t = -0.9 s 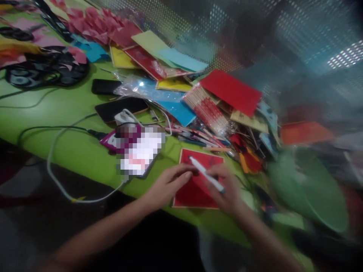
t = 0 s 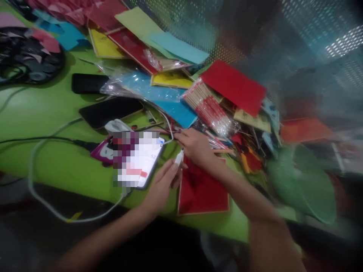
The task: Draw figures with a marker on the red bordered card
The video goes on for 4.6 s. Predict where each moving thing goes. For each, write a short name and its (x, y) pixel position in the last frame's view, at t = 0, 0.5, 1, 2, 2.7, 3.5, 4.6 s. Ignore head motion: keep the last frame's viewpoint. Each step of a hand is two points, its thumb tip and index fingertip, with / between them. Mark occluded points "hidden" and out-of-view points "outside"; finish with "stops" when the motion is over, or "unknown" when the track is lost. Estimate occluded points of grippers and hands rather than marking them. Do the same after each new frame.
white marker with teal tip: (178, 161) (177, 161) (177, 160) (185, 170) (173, 168) (179, 160) (182, 161)
red striped pencil: hidden hidden hidden hidden (200, 136) (225, 151) (242, 144)
left hand: (180, 162)/(183, 170) (179, 163)/(183, 171) (179, 162)/(180, 166) (189, 170)/(186, 175) (176, 171)/(172, 160) (175, 171)/(184, 161) (178, 167)/(176, 156)
right hand: (177, 140)/(173, 138) (174, 140)/(174, 139) (185, 143)/(186, 140) (189, 163)/(195, 160) (201, 136)/(207, 139) (243, 150)/(245, 149) (246, 149)/(246, 146)

